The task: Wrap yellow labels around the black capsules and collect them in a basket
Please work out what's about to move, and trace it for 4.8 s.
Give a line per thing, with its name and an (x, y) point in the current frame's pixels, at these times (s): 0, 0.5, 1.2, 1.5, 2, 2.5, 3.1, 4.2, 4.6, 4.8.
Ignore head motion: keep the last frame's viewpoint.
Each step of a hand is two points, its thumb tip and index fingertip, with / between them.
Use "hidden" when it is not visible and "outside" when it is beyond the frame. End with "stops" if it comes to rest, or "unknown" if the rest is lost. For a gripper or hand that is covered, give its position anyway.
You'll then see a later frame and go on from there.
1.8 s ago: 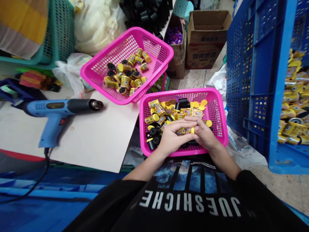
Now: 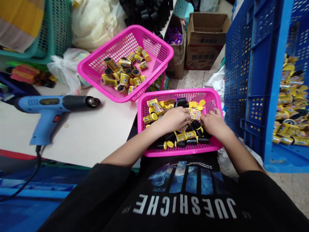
black capsule with yellow cap: hidden hidden hidden (199, 121) (194, 121) (199, 113) (193, 118) (184, 125) (183, 124) (183, 127)
yellow label sleeve: hidden hidden (181, 114) (179, 121) (178, 119) (181, 117) (181, 117) (181, 125) (180, 123) (180, 126)
left hand: (190, 121)/(191, 122) (195, 116)/(195, 116) (179, 113)/(177, 109) (180, 123)/(179, 106) (183, 126)/(182, 109) (178, 116)/(177, 115) (177, 115)/(179, 113) (189, 129)/(187, 120) (188, 130)/(187, 119) (188, 131)/(188, 121)
right hand: (204, 122)/(202, 120) (211, 116)/(210, 112) (197, 121)/(197, 118) (199, 124)/(192, 119) (181, 122)/(186, 126) (200, 113)/(201, 107) (192, 122)/(194, 108) (189, 121)/(181, 118) (193, 116)/(183, 114) (190, 123)/(181, 118)

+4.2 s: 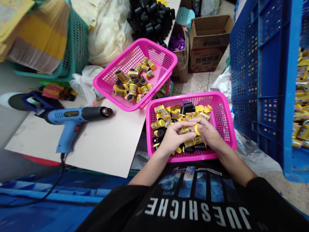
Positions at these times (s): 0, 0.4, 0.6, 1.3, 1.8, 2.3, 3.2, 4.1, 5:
black capsule with yellow cap: (191, 130) (190, 129) (190, 132) (193, 132) (198, 137) (193, 134) (172, 119) (125, 75) (125, 75)
yellow label sleeve: (188, 130) (187, 129) (187, 131) (192, 132) (197, 138) (192, 134) (169, 118) (125, 75) (125, 75)
black capsule with yellow cap: hidden hidden hidden hidden hidden hidden hidden (214, 134) (225, 132)
left hand: (196, 135)/(194, 125) (196, 136)/(194, 124) (196, 137)/(195, 126) (190, 138)/(197, 125) (190, 138)/(195, 131) (203, 141)/(199, 130) (171, 117)/(167, 108) (152, 98)/(146, 83) (199, 115)/(199, 115)
right hand: (197, 126)/(187, 123) (200, 122)/(189, 119) (197, 129)/(188, 123) (198, 138)/(197, 124) (204, 144)/(202, 128) (203, 130)/(195, 122) (221, 111)/(216, 110) (215, 133)/(211, 129) (221, 114)/(212, 118)

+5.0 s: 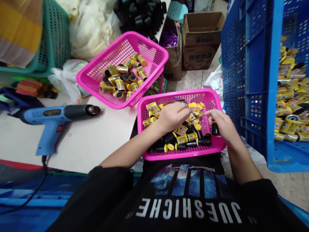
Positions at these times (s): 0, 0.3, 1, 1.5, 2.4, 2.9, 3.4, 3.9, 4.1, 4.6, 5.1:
black capsule with yellow cap: (215, 128) (203, 132) (199, 131) (200, 123) (187, 128) (187, 131) (186, 134) (123, 96) (93, 79) stops
yellow label sleeve: (193, 114) (192, 115) (186, 119) (183, 121) (182, 127) (183, 130) (183, 134) (122, 96) (93, 79) stops
black capsule with yellow cap and label: hidden hidden hidden hidden hidden hidden hidden hidden hidden (202, 115) (192, 116)
left hand: (190, 111)/(190, 112) (192, 129)/(190, 120) (189, 129)/(186, 111) (181, 123)/(178, 122) (186, 131)/(185, 122) (190, 135)/(189, 125) (193, 141)/(193, 129) (126, 88)/(113, 71) (168, 113)/(169, 109) (179, 114)/(179, 115) (184, 132)/(183, 117)
right hand: (211, 110)/(203, 115) (192, 118)/(198, 125) (186, 120)/(188, 124) (199, 114)/(196, 113) (188, 134)/(186, 118) (192, 125)/(181, 126) (191, 131)/(180, 125) (192, 122)/(191, 121) (190, 126)/(180, 120) (198, 117)/(201, 112) (193, 105)/(189, 108)

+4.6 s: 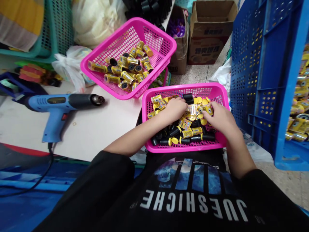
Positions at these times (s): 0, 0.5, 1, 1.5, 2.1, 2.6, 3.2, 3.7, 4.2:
black capsule with yellow cap and label: (208, 110) (199, 110) (184, 117) (185, 113) (182, 120) (193, 127) (193, 127) (196, 125) (190, 127)
left hand: (184, 109)/(184, 109) (191, 126)/(191, 111) (187, 124)/(182, 112) (180, 111)/(193, 106) (184, 119)/(190, 120) (197, 128)/(194, 127) (197, 123)/(199, 119) (198, 128)/(196, 124) (195, 123)/(197, 126)
right hand: (204, 112)/(207, 108) (201, 98)/(196, 102) (187, 113)/(183, 113) (183, 117)/(190, 111) (195, 118)/(194, 112) (196, 116)/(192, 117) (205, 113)/(201, 111) (201, 127)/(198, 124) (209, 117)/(203, 111)

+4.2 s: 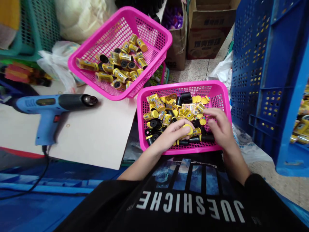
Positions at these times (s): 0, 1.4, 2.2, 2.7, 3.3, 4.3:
right hand: (207, 119)/(201, 112) (168, 119)/(166, 112) (154, 107)/(153, 97) (168, 110)/(164, 107) (151, 95)/(151, 95) (183, 124)/(180, 117)

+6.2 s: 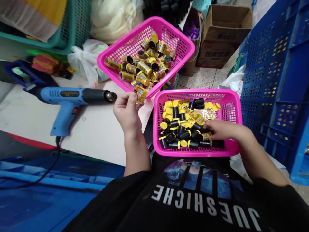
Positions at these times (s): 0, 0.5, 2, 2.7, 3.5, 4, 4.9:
black capsule with yellow cap and label: (207, 136) (191, 76) hidden hidden hidden hidden hidden
yellow label sleeve: (141, 94) (139, 92) (174, 105) (191, 114) (200, 125) (201, 126) hidden
black capsule with yellow cap: hidden hidden (192, 112) (204, 114) (203, 125) (204, 126) hidden
left hand: (135, 93)/(133, 96) (134, 92)/(132, 95) (173, 103)/(171, 102) (192, 111)/(190, 108) (211, 132)/(208, 120) (211, 133)/(208, 121) (165, 84)/(161, 74)
right hand: (208, 133)/(204, 128) (197, 95)/(196, 85) (191, 116)/(187, 111) (207, 118)/(205, 108) (214, 122)/(199, 113) (215, 121)/(194, 115) (200, 106)/(201, 108)

